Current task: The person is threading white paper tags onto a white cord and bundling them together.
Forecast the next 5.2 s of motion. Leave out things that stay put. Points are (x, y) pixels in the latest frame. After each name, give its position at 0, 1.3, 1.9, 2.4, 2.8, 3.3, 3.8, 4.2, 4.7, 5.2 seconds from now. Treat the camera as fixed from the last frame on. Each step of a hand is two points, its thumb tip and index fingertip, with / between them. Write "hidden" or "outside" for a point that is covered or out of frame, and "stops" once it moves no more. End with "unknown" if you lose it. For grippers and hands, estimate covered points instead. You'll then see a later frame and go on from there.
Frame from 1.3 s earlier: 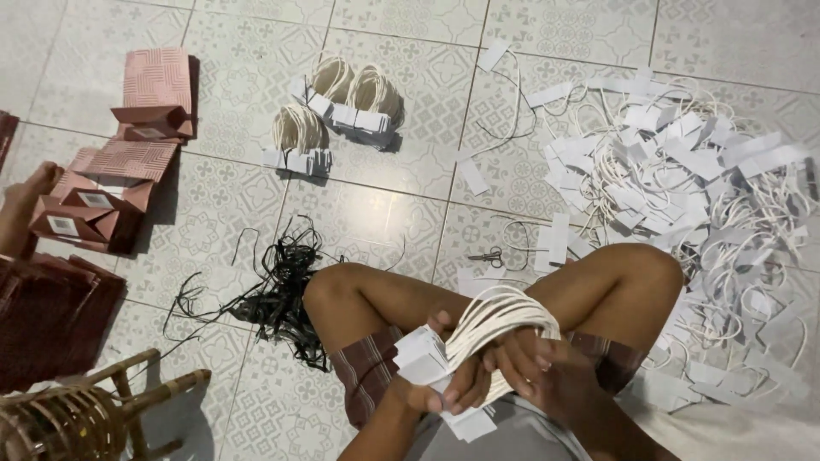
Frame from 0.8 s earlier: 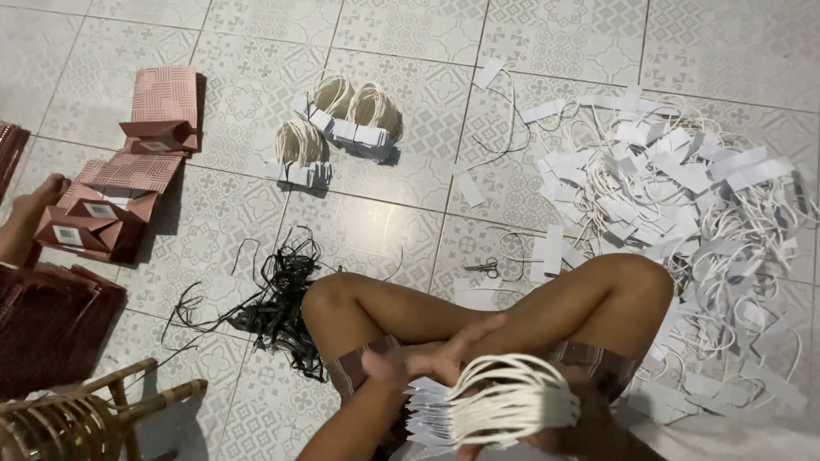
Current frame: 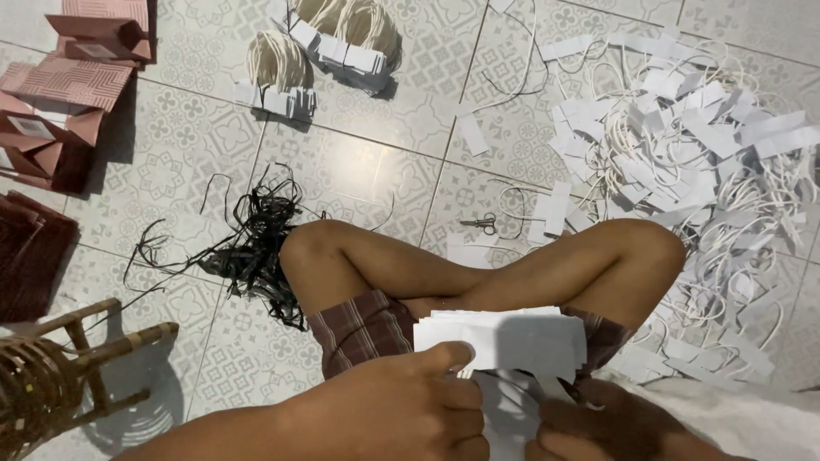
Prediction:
bundle of white cord loops with paper tags: (500, 359) (515, 354) (523, 377) (528, 376) (524, 372) (526, 361) (519, 361) (512, 360) (511, 368) (506, 326)
left hand: (455, 448)/(453, 440) (460, 442)/(472, 435) (455, 440)/(453, 443) (453, 443)/(465, 435) (462, 435)/(466, 436) (477, 429)/(462, 428) (473, 430)/(465, 432) (468, 434)/(456, 433) (468, 439)/(461, 438) (480, 366)/(480, 295)
right hand: (549, 430)/(541, 419) (556, 444)/(528, 420) (560, 432)/(564, 442) (566, 442)/(551, 442) (555, 435)/(558, 445) (552, 436)/(554, 423) (545, 425)/(554, 428) (533, 427)/(549, 437) (539, 428)/(549, 441) (549, 354)/(531, 340)

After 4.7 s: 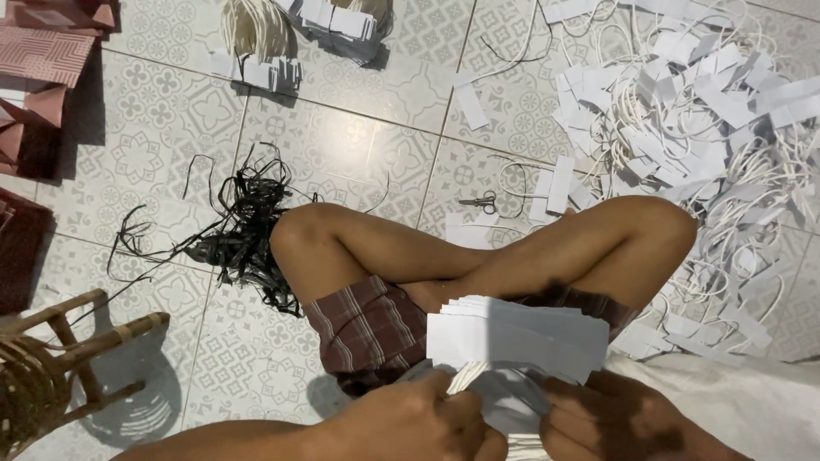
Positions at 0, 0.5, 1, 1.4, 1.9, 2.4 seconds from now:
bundle of white cord loops with paper tags: (516, 360) (511, 316) (499, 285) (481, 314) (458, 293) (514, 292)
left hand: (474, 437)/(466, 436) (487, 364)/(486, 287) (466, 321)/(437, 225) (451, 350)/(458, 242) (421, 305)/(411, 210) (519, 323)/(460, 226)
right hand: (545, 420)/(556, 433) (555, 343)/(535, 327) (590, 275)/(584, 325) (564, 279)/(565, 330) (533, 282)/(506, 278) outside/(573, 388)

